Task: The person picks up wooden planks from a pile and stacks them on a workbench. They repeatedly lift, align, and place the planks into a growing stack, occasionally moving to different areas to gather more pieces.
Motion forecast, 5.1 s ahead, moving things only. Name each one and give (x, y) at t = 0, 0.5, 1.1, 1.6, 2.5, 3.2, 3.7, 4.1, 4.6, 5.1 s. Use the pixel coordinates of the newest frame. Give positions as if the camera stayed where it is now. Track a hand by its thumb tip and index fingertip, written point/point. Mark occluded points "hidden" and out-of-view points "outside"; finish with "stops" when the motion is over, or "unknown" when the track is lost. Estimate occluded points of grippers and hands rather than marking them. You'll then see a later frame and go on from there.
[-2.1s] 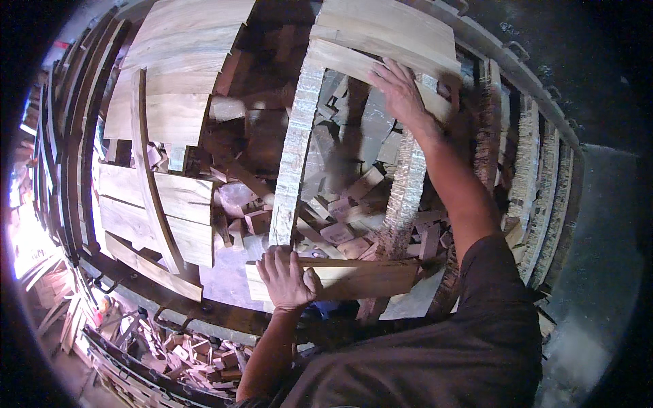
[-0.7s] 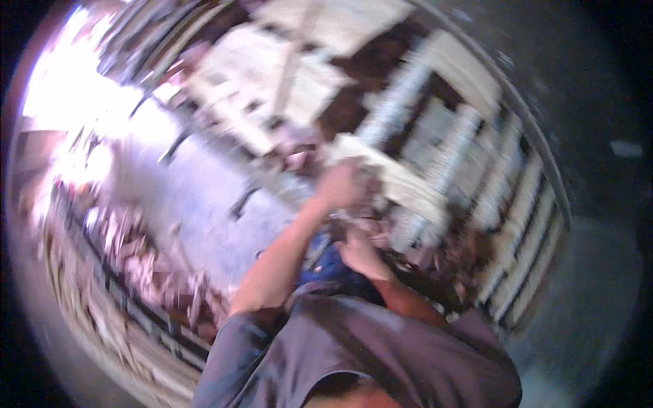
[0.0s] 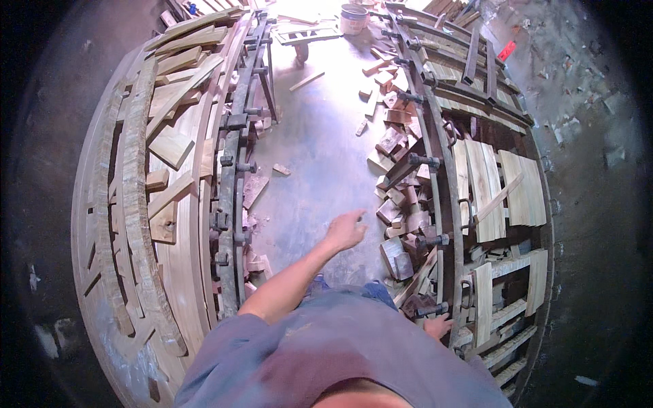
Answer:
narrow pinkish wooden plank: hidden hidden hidden (301, 0) (301, 1) outside outside outside outside (281, 1)
pale wooden plank: hidden hidden hidden hidden (300, 50) (300, 50) (295, 47) (306, 48) (309, 51) (293, 63)
left hand: (363, 229)/(363, 213) (344, 186)/(341, 176) (287, 117)/(281, 119) (302, 43)/(297, 46) (310, 25)/(296, 31) (298, 20)/(302, 24) (299, 27)/(303, 30) (290, 27)/(301, 31) (287, 28)/(297, 32) (298, 26)/(300, 33)
right hand: (429, 321)/(451, 314) (389, 266)/(394, 258) (378, 120)/(378, 115) (377, 82)/(377, 83) (353, 39)/(351, 42) (330, 30)/(331, 32) (316, 26)/(308, 20) (318, 16)/(312, 21) (313, 19)/(311, 26) (312, 28)/(307, 32)

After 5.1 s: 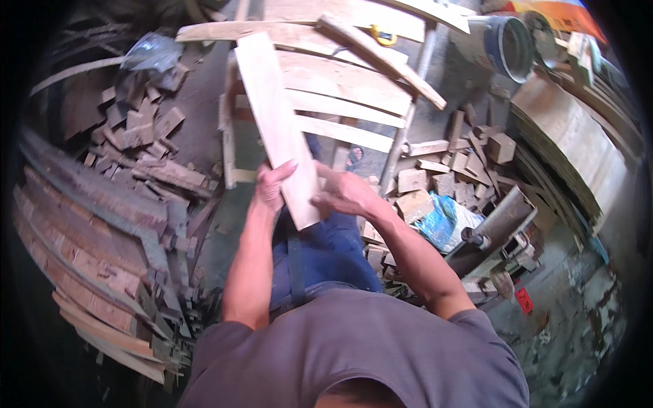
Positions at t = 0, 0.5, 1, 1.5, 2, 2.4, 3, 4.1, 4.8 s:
narrow pinkish wooden plank: (228, 109) (200, 101) (178, 96) (193, 82) (242, 111) (208, 145) (178, 181) (165, 133) (225, 126)
pale wooden plank: (279, 128) (243, 158) (230, 177) (246, 171) (232, 126) (192, 145) (194, 162) (209, 156) (218, 170)
broad pale grained plank: (342, 82) (342, 82) (324, 67) (321, 72) (296, 127) (256, 161) (239, 185) (241, 158) (289, 147)
thick wooden batten: (383, 59) (371, 48) (306, 118) (306, 118) (306, 118) (306, 118) (293, 133) (272, 111) (272, 111)
narrow wooden slat: (337, 106) (337, 106) (337, 106) (337, 106) (337, 106) (319, 111) (313, 110) (314, 89) (314, 89)
thin wooden slat: (337, 132) (337, 132) (337, 132) (337, 132) (337, 132) (337, 132) (307, 133) (318, 134) (318, 134)
long rough wooden plank: (291, 38) (291, 38) (291, 38) (291, 38) (291, 38) (291, 38) (291, 38) (287, 44) (230, 9)
smooth light wooden plank: (352, 14) (352, 14) (352, 14) (352, 14) (352, 14) (352, 14) (352, 14) (352, 14) (343, 25)
left hand: (291, 163)/(299, 151) (266, 185)/(264, 168) (256, 187)/(253, 176) (272, 182)/(266, 174) (295, 177)/(275, 164) (251, 207)/(245, 180) (241, 221)/(238, 198) (252, 210)/(244, 185) (293, 204)/(269, 189)
right hand: (319, 200)/(316, 163) (418, 92)/(417, 83) (399, 97)/(405, 82) (380, 148)/(381, 145) (295, 246)/(283, 211) (368, 153)/(370, 119) (367, 164)/(377, 142) (389, 99)/(386, 92) (405, 45)/(405, 42)

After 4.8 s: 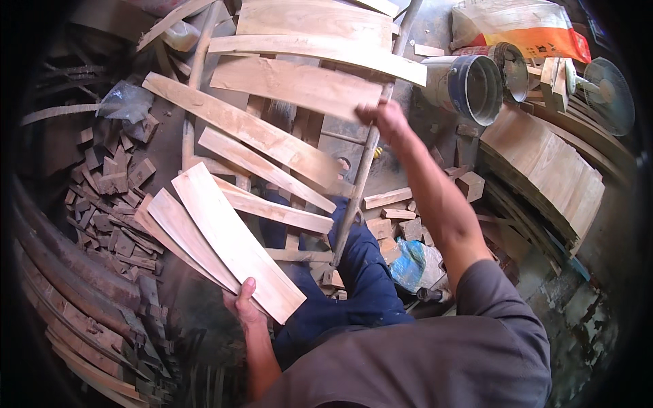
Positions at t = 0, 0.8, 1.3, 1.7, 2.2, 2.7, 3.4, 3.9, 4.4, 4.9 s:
narrow pinkish wooden plank: (173, 245) (203, 154) (214, 147) (180, 200) (187, 224) (179, 237) hidden hidden hidden hidden
pale wooden plank: (187, 235) (225, 151) (232, 145) (196, 202) (201, 229) (191, 246) hidden hidden hidden hidden
broad pale grained plank: (237, 243) (270, 177) (274, 167) (243, 217) (243, 235) (237, 251) (310, 322) (339, 338) (355, 399) (319, 405)
smooth light wooden plank: (298, 88) (317, 24) hidden hidden hidden hidden hidden hidden hidden hidden
wide knotted wooden board: (314, 22) (314, 22) (321, 28) (279, 138) (270, 137) (279, 163) (360, 325) (318, 388) (247, 377) (210, 372)
left hand: (249, 282)/(230, 263) (276, 222)/(257, 207) (278, 207)/(252, 189) (248, 261)/(230, 241) (245, 273)/(232, 252) (229, 297)/(216, 265) (290, 363)/(293, 333) (325, 353)/(323, 336) outside/(344, 395) outside/(316, 407)
right hand: (359, 109)/(361, 103) (385, 40)/(398, 37) (367, 45)/(376, 30) (343, 210)/(331, 200) (266, 124)/(267, 116) (274, 173)/(287, 150) (351, 359)/(366, 344) (317, 404)/(321, 400) (242, 397)/(243, 392) (210, 394)/(209, 388)

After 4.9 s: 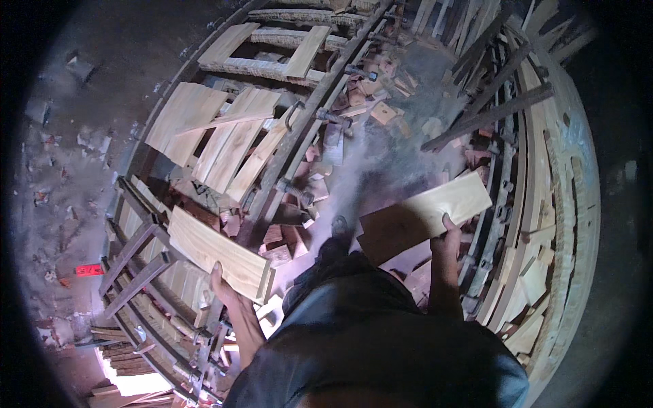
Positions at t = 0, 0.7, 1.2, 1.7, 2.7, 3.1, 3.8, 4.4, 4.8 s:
narrow pinkish wooden plank: hidden hidden (335, 39) (323, 54) stops
broad pale grained plank: (218, 255) (290, 71) (310, 49) (308, 54) stops
smooth light wooden plank: hidden hidden hidden (408, 74) (286, 46) (276, 49) stops
wide knotted wooden board: (424, 216) (448, 105) (449, 52) (428, 42) (277, 33) (276, 30) (259, 10) (259, 13) (247, 31)
left hand: (215, 266)/(221, 253) (294, 78)/(282, 76) (318, 59)/(311, 52) (321, 68)/(304, 57) (325, 69)/(309, 63) (318, 66)/(310, 63) (322, 68)/(312, 65) stops
right hand: (444, 214)/(441, 207) (471, 112)/(466, 113) (461, 66)/(466, 64) (442, 52)/(443, 47) (296, 45)/(294, 48) (300, 48)/(278, 45) (273, 18)/(270, 35) (265, 21)/(263, 38) (266, 45)/(248, 44)

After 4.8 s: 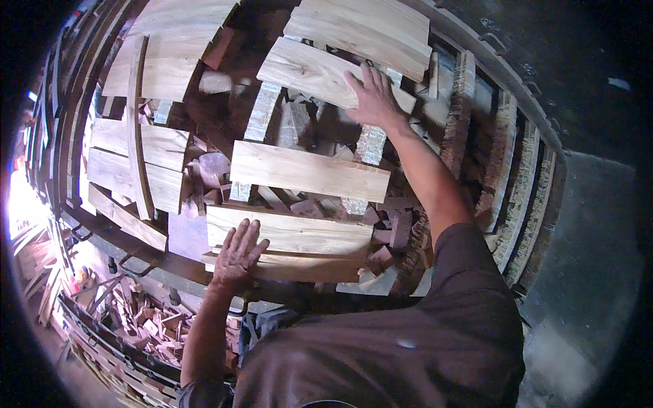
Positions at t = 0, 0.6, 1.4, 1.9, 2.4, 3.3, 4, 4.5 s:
broad pale grained plank: (290, 233) (290, 233) (290, 233) (290, 233) (290, 233) (290, 233) (276, 225) (272, 223)
smooth light wooden plank: (309, 171) (309, 171) (309, 171) (291, 151) (347, 135) (318, 210) (281, 214) (281, 214)
wide knotted wooden board: (335, 78) (325, 57) (284, 233) stops
left hand: (255, 266)/(265, 242) (256, 266)/(265, 241) (256, 268)/(266, 241) (257, 261)/(266, 238) (255, 256)/(267, 239) (256, 256)/(268, 239) (273, 285)/(277, 258) (273, 286)/(274, 261)
right hand: (347, 110)/(346, 70) (355, 93)/(350, 66) (339, 132)/(337, 108) (310, 177)/(301, 132) (412, 117)/(331, 81) (320, 220)/(332, 176) (305, 233)/(296, 208) (298, 248)/(278, 207)

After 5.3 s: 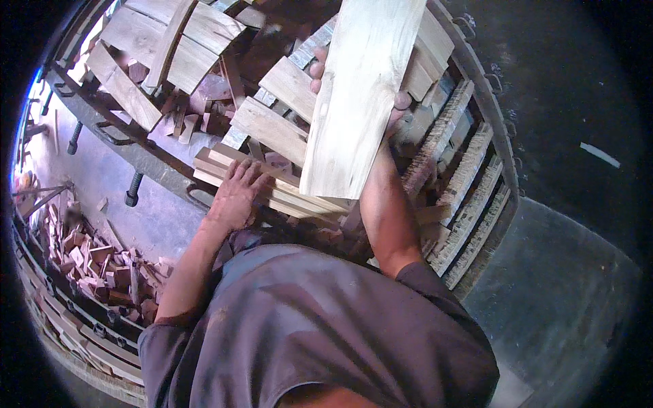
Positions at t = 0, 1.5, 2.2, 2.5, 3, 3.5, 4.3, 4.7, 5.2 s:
narrow pinkish wooden plank: (281, 180) (281, 180) (281, 180) (276, 174) (271, 168) (303, 137) (326, 119) (325, 119) (336, 111)
pale wooden plank: (273, 129) (289, 145) (293, 140) (300, 129) stops
broad pale grained plank: (360, 92) (329, 127) stops
left hand: (252, 206)/(265, 173) (246, 208)/(261, 175) (249, 198)/(258, 177) (245, 196)/(252, 172) (245, 195)/(249, 177) (243, 199)/(250, 173) (243, 197)/(249, 171) (243, 198)/(250, 173) (246, 188)/(254, 167)
right hand: (405, 103)/(324, 50) (299, 166)/(293, 141) (320, 137)/(311, 116) (291, 191)/(293, 172) (297, 181)/(298, 169) (327, 141)/(322, 136) (342, 127)/(340, 119) (334, 128)/(333, 120) (343, 119)/(342, 111)

